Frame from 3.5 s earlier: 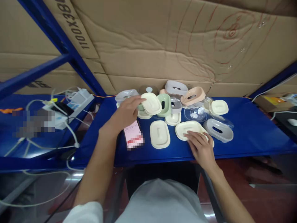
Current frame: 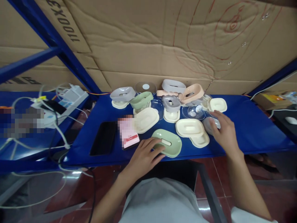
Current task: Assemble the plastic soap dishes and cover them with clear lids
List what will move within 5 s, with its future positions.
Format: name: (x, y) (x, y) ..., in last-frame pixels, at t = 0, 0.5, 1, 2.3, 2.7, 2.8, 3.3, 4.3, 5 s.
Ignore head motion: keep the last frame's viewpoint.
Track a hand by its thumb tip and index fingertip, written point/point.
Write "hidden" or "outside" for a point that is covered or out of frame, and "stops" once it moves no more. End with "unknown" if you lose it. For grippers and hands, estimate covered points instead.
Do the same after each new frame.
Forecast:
green slotted soap dish: (167, 142) (166, 143) (166, 145) (261, 129) (243, 129) stops
gray slotted soap dish: (211, 125) (211, 125) (211, 125) (211, 125) (211, 125) (211, 125) (221, 128) (171, 143) (165, 140)
cream soap dish base: (146, 120) (146, 120) (146, 120) (146, 120) (148, 116) (150, 114) (154, 112) (155, 129) (165, 151)
clear plastic lid: (221, 118) (221, 118) (166, 143) (272, 126) (247, 126) stops
left hand: (163, 154)/(165, 150) (164, 154)/(166, 149) (160, 157)/(162, 140) (181, 148)/(186, 135) (149, 125)/(153, 121) (152, 123)/(155, 119) (156, 126)/(158, 122) (154, 142)/(158, 137) (157, 154)/(157, 146)
right hand: (211, 122)/(211, 113) (225, 127)/(228, 119) (175, 158)/(170, 149) (247, 141)/(277, 135) (239, 134)/(250, 126) (234, 136)/(238, 127) (221, 141)/(221, 137) (180, 156)/(177, 150) (176, 154)/(172, 147)

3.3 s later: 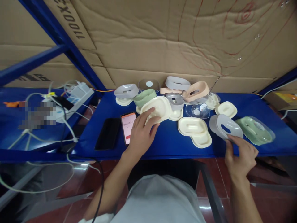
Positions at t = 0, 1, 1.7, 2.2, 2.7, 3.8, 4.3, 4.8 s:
gray slotted soap dish: (226, 128) (172, 141) (166, 138) (169, 141) (234, 136) (233, 130) (178, 139) (166, 141)
cream soap dish base: (156, 110) (156, 127) (166, 149) (170, 142) (234, 136) hidden (178, 139) (166, 141)
cream soap dish base: (192, 126) (192, 126) (192, 126) (192, 126) (192, 126) (190, 128) (184, 127) (184, 127)
clear plastic lid: (200, 108) (200, 108) (200, 108) (200, 108) (200, 108) (200, 108) (200, 108) (186, 124)
left hand: (157, 123)/(159, 119) (155, 140)/(159, 135) (158, 152)/(158, 144) (159, 153)/(159, 144) (184, 145)/(191, 132) (180, 142)/(183, 133) (169, 152)/(172, 146) (157, 154)/(159, 149)
right hand: (225, 141)/(225, 137) (181, 155)/(178, 148) (177, 152)/(173, 145) (180, 155)/(174, 150) (234, 147)/(237, 139) (229, 135)/(233, 129) (199, 131)/(197, 121) unknown

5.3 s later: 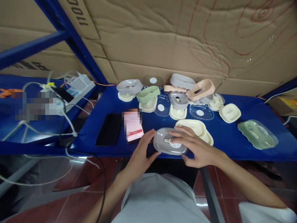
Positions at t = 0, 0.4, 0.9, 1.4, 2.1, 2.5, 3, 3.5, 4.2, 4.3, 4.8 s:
gray slotted soap dish: (169, 142) (169, 142) (170, 140) (230, 134) (235, 135) stops
gray slotted soap dish: (179, 99) (179, 99) (179, 99) (179, 99) (179, 99) (179, 99) (185, 110) (173, 136) (173, 136) (174, 136) (174, 139)
cream soap dish base: (191, 128) (191, 128) (191, 128) (191, 128) (176, 136) (176, 140) (172, 138) (174, 148) (176, 140) stops
cream soap dish base: (207, 138) (207, 138) (207, 138) (207, 138) (203, 130) (205, 130) stops
clear plastic lid: (172, 141) (170, 139) (171, 139) (236, 133) (239, 134) stops
left hand: (158, 151)/(155, 132) (158, 151)/(157, 133) (158, 149)/(158, 133) (173, 149)/(179, 136) (163, 148)/(172, 143) (170, 147)/(169, 146) (167, 147)/(167, 132) (167, 147)/(169, 137) (169, 146)/(169, 138) (168, 145)/(169, 138) (168, 149)/(170, 140)
right hand: (184, 154)/(171, 143) (173, 156)/(167, 142) (173, 155)/(168, 141) (220, 146)/(241, 134) (202, 143)/(198, 134) (185, 122)/(183, 113) (189, 120)/(186, 113) (182, 153)/(179, 145) (184, 150)/(178, 144) (184, 150)/(178, 143) (181, 154)/(177, 146)

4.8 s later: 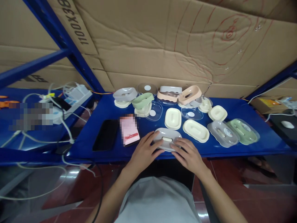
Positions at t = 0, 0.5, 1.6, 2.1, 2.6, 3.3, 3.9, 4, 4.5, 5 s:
gray slotted soap dish: (167, 139) (166, 138) (165, 138) (230, 115) (248, 119) stops
gray slotted soap dish: (125, 95) (125, 95) (125, 95) (125, 95) (125, 95) (120, 94) (167, 133) (169, 136) (178, 141) (177, 143)
cream soap dish base: (196, 131) (196, 131) (196, 131) (196, 131) (196, 131) (195, 129) (186, 142) (184, 146) (182, 152) (178, 143)
clear plastic lid: (155, 111) (157, 111) (165, 136) (235, 113) (250, 117) (251, 119) stops
left hand: (162, 150)/(164, 142) (157, 119)/(160, 119) (158, 146)/(159, 132) (158, 146)/(161, 134) (158, 144)/(162, 137) (120, 102)/(118, 94) (171, 146)/(172, 137) (175, 148)/(176, 139) (172, 155)/(176, 144) (169, 153)/(174, 144)
right hand: (175, 154)/(170, 146) (174, 152)/(173, 140) (171, 151)/(166, 137) (226, 125)/(240, 115) (253, 116)/(259, 116) (188, 142)/(186, 134) (184, 155)/(183, 144) (183, 156)/(189, 143) (186, 156)/(188, 142) (187, 158)/(183, 148)

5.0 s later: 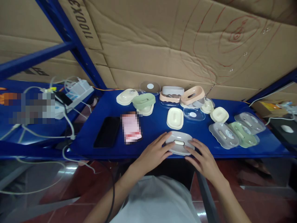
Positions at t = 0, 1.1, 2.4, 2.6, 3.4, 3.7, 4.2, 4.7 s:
green slotted soap dish: (144, 101) (144, 101) (144, 102) (145, 101) (151, 107) (172, 125) (178, 129) (174, 131)
gray slotted soap dish: (179, 143) (173, 144) (228, 104) stops
cream soap dish base: (179, 143) (173, 144) hidden hidden hidden hidden hidden hidden
cream soap dish base: (175, 118) (175, 118) (175, 118) (175, 118) (172, 123) (176, 135) (178, 130) (174, 131)
cream soap dish base: (146, 110) (146, 110) (146, 110) (146, 110) (153, 117) stops
clear plastic lid: (194, 114) (175, 139) (228, 101) stops
left hand: (170, 152)/(176, 144) (166, 155)/(168, 133) (144, 116)/(141, 106) (141, 113)/(139, 105) (147, 115)/(149, 112) (163, 133)/(166, 129) (169, 138)/(173, 133) (144, 106)/(148, 96)
right hand: (188, 158)/(185, 148) (181, 135)/(179, 127) (222, 103)/(234, 101) unknown

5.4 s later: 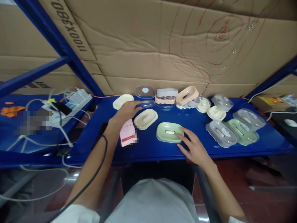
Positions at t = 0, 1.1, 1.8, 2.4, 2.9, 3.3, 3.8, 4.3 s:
green slotted soap dish: (170, 133) (172, 134) (175, 132) (185, 125) stops
gray slotted soap dish: (167, 92) (167, 92) (167, 92) (167, 92) (167, 92) (165, 94) (162, 138) (163, 138)
cream soap dish base: (146, 119) (146, 119) (146, 119) (146, 119) (149, 123) (157, 132) (157, 135) (158, 139)
clear plastic lid: (145, 104) (172, 132) (174, 129) (186, 123) stops
left hand: (141, 108)/(144, 103) (165, 143)/(170, 135) (159, 134)/(161, 126) (128, 107)/(123, 100) (159, 122)/(158, 109) (161, 139)/(165, 122) (160, 148)/(152, 125) (159, 150)/(160, 135)
right hand: (179, 146)/(176, 134) (181, 145)/(178, 134) (183, 142)/(182, 132) (182, 144)/(177, 135) (180, 141)/(174, 135) (172, 95)/(170, 90) (173, 146)/(166, 140) (174, 149)/(166, 143)

